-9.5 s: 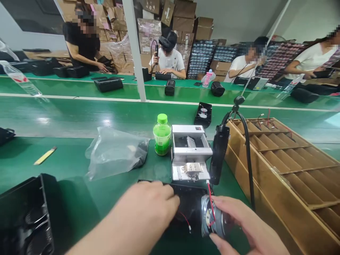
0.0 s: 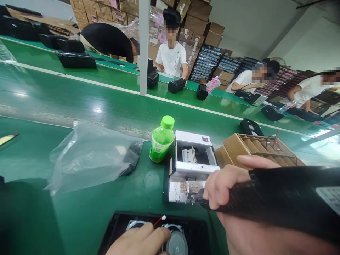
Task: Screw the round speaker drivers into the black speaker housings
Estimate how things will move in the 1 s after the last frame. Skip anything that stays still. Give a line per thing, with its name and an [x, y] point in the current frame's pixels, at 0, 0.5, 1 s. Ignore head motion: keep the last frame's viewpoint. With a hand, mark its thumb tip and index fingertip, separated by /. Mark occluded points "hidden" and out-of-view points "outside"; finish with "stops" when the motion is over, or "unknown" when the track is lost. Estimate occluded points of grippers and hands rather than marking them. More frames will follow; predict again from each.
black electric screwdriver: [282, 200] outside outside

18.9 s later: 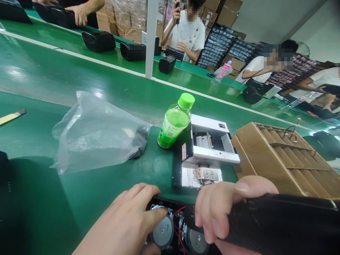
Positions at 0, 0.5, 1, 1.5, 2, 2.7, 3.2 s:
black electric screwdriver: [271, 223] [267, 217] [282, 254] outside hidden hidden hidden
left hand: [144, 246]/[167, 224] [144, 243]/[166, 220] [150, 241]/[168, 218] [150, 241]/[167, 218] unknown
right hand: [283, 219]/[231, 164] [269, 218]/[245, 189] [272, 240]/[214, 207] unknown

